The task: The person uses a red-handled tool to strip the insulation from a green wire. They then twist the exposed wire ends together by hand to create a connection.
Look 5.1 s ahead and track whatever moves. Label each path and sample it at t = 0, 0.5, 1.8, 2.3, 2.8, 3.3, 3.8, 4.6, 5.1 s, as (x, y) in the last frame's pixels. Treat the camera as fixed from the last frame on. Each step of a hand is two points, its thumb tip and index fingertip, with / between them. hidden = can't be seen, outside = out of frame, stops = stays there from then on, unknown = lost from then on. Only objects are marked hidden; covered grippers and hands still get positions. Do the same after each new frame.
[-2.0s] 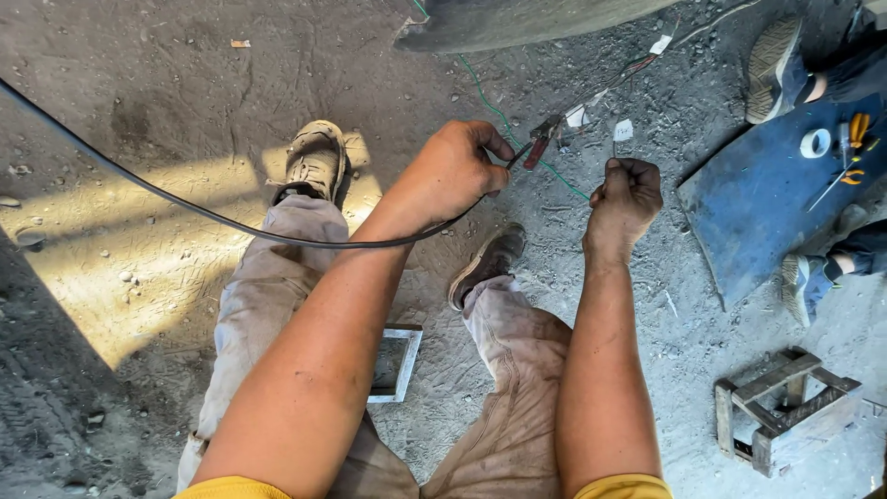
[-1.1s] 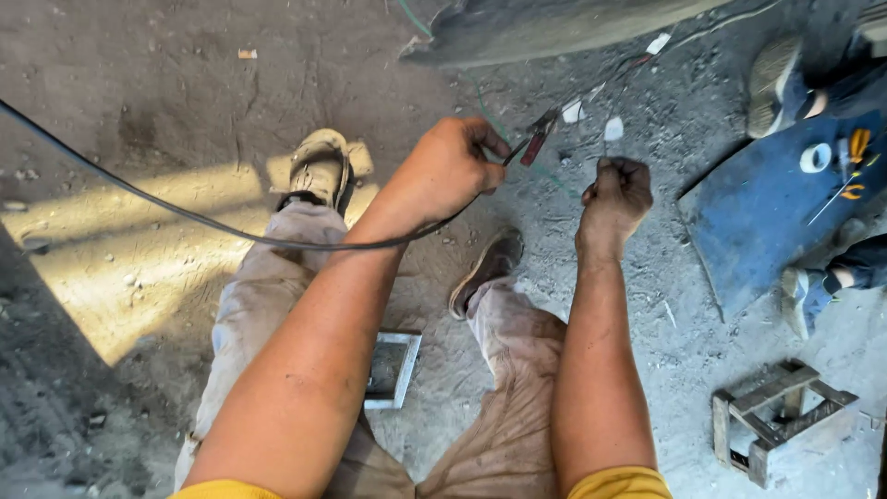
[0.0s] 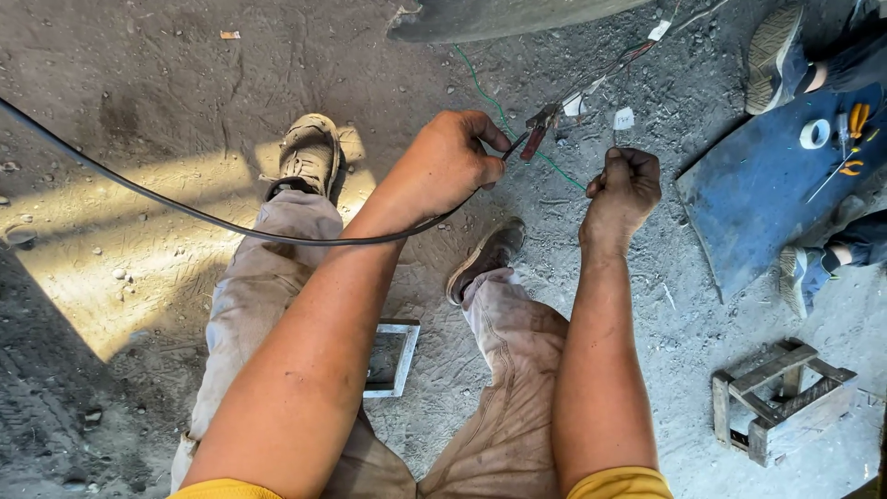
red-handled clip on black cable: (538, 130) (540, 130) (546, 123) (544, 124) (548, 126) (550, 128) (527, 134) (518, 124) (522, 120)
thin green wire: (547, 161) (547, 165) (542, 144) (540, 146) (540, 146) (549, 144) (558, 156) (545, 154) (529, 159)
thin wire bundle with white tags: (626, 78) (624, 77) (610, 120) (614, 121) (614, 118) (616, 100) (616, 84) (621, 70) (613, 61)
left hand: (499, 173)/(505, 158) (499, 171)/(506, 156) (486, 162)/(497, 142) (485, 163)/(496, 143) (497, 171)/(505, 145) (500, 175)/(508, 144) (501, 178)/(506, 148) (490, 178)/(498, 141) (483, 176)/(490, 146)
right hand: (616, 154)/(621, 157) (613, 153)/(616, 155) (608, 139)/(608, 139) (615, 139)/(614, 136) (616, 138)/(614, 133) (631, 144)/(631, 140) (633, 138)/(631, 135) (633, 150)/(627, 153) (605, 138)/(611, 144)

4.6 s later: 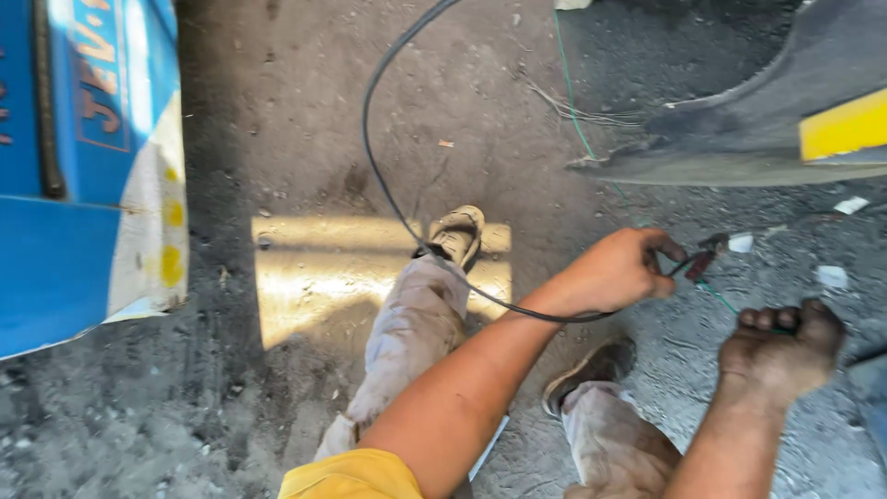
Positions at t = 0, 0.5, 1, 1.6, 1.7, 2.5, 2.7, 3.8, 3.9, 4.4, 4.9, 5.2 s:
thin green wire: (710, 290) (693, 289) (691, 289) (701, 287) (701, 288) (698, 290) (698, 293) (692, 293) (693, 293) (693, 290) stops
left hand: (660, 296)/(675, 265) (653, 292)/(665, 267) (654, 292)/(662, 271) (652, 298)/(664, 279) (651, 299)/(663, 280) (649, 301)/(661, 282) (647, 301)/(659, 282) (643, 299)/(656, 280) (642, 299)/(655, 280) (639, 298)/(650, 278) (639, 292)/(649, 274) (639, 288)/(646, 269)
right hand: (819, 318)/(812, 319) (788, 296)/(794, 304) (775, 293)/(780, 302) (790, 294)/(797, 299) (790, 294)/(796, 299) (789, 292)/(796, 296) (789, 293)/(796, 298) (782, 293)/(788, 297) (781, 292)/(789, 296) (786, 292)/(790, 299) (793, 293)/(797, 298) (792, 295)/(796, 303)

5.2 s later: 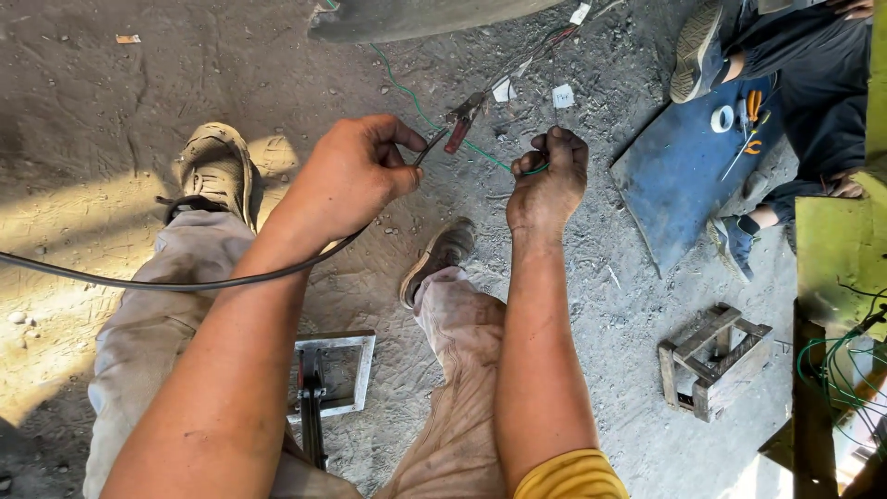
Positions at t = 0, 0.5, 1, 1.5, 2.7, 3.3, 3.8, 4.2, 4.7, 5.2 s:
red-handled clip on black cable: (463, 122) (464, 119) (456, 126) (470, 143) (462, 121) (497, 138) (486, 133) (452, 103) stops
thin green wire: (481, 151) (477, 150) (481, 152) (493, 167) (478, 156) (487, 177) (483, 171) (474, 142) stops
left hand: (417, 183)/(420, 158) (416, 178)/(421, 151) (420, 179)/(424, 153) (437, 195)/(447, 170) (421, 177)/(432, 162) (445, 208)/(454, 182) (438, 198)/(445, 175) (406, 153)/(410, 137) (403, 145)/(406, 129) (407, 150)/(409, 135)
right hand: (558, 131)/(563, 137) (547, 127)/(553, 131) (547, 130)/(552, 134) (548, 138)/(551, 134) (551, 134)/(556, 136) (544, 143)/(548, 145) (542, 140)/(547, 144) (564, 139)/(567, 144) (582, 147)/(584, 152) (573, 146)/(577, 149)

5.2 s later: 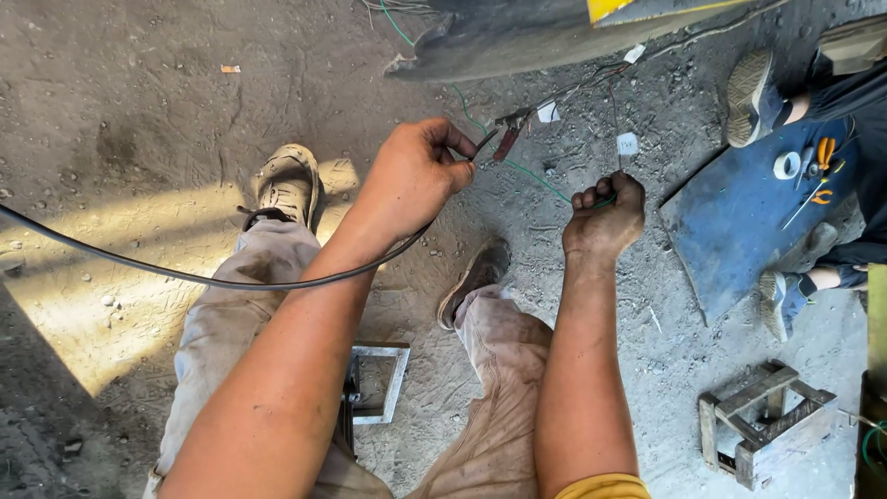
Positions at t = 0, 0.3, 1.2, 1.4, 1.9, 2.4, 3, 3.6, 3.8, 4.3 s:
red-handled clip on black cable: (510, 133) (511, 136) (511, 141) (512, 142) (514, 147) (514, 158) (514, 154) (536, 169) (538, 166) (523, 141)
thin green wire: (527, 171) (529, 175) (529, 175) (528, 176) (529, 179) (530, 183) (529, 183) (499, 178) (502, 173) (544, 174)
thin wire bundle with white tags: (615, 98) (618, 102) (618, 100) (618, 100) (613, 102) (609, 106) (610, 101) (615, 109) (626, 115) (647, 118)
left hand: (468, 174)/(470, 161) (466, 176)/(470, 162) (464, 183)/(468, 169) (465, 184)/(468, 170) (475, 189)/(476, 175) (472, 197)/(466, 189) (468, 200)/(465, 199) (492, 232)/(475, 227) (496, 228)/(474, 234) (474, 161)/(475, 176)
right hand: (621, 179)/(624, 183) (625, 182)/(629, 186) (619, 180)/(623, 183) (617, 179)/(622, 182) (614, 179)/(619, 183) (609, 180)/(614, 184) (609, 178)/(610, 182) (599, 180)/(596, 187) (613, 188)/(611, 193) (658, 196)/(659, 198)

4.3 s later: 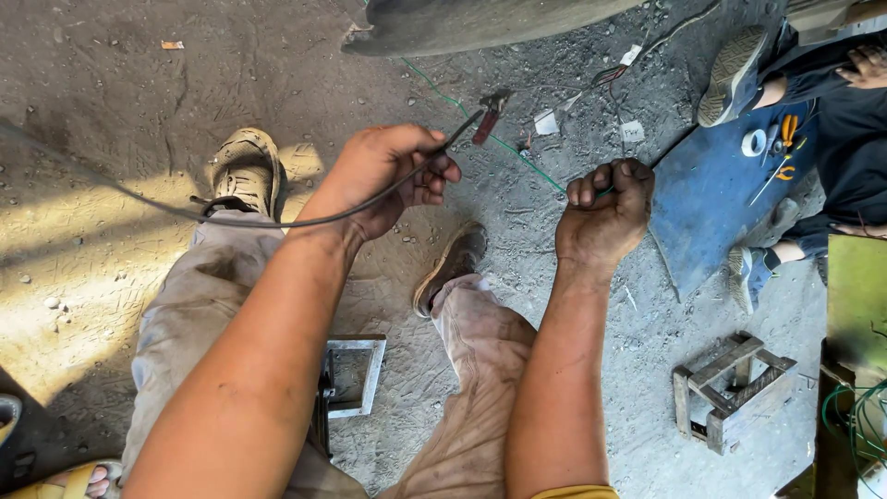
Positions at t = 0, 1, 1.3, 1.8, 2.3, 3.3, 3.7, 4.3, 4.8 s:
red-handled clip on black cable: (489, 116) (475, 103) stops
thin green wire: (513, 152) (496, 158) (478, 138) (474, 140) (480, 132) (532, 198) (534, 187) (541, 169) (535, 168)
thin wire bundle with white tags: (613, 91) (601, 109) (600, 114) (594, 118) (595, 112) (577, 89) (584, 88) (583, 95) (587, 99)
left hand: (439, 138)/(441, 153) (401, 236)/(391, 251) (569, 178)/(570, 172) (574, 158)/(573, 166) (584, 165)/(578, 171) (560, 135)/(559, 139) (570, 141)/(570, 138) (563, 144)/(562, 147) (557, 145)/(558, 150)
right hand: (626, 171)/(627, 172) (609, 178)/(618, 180) (600, 187)/(607, 187) (584, 197)/(591, 194) (585, 198)/(589, 192) (577, 200)/(590, 189) (552, 196)/(568, 194) (604, 172)/(593, 172) (559, 171)/(562, 155)

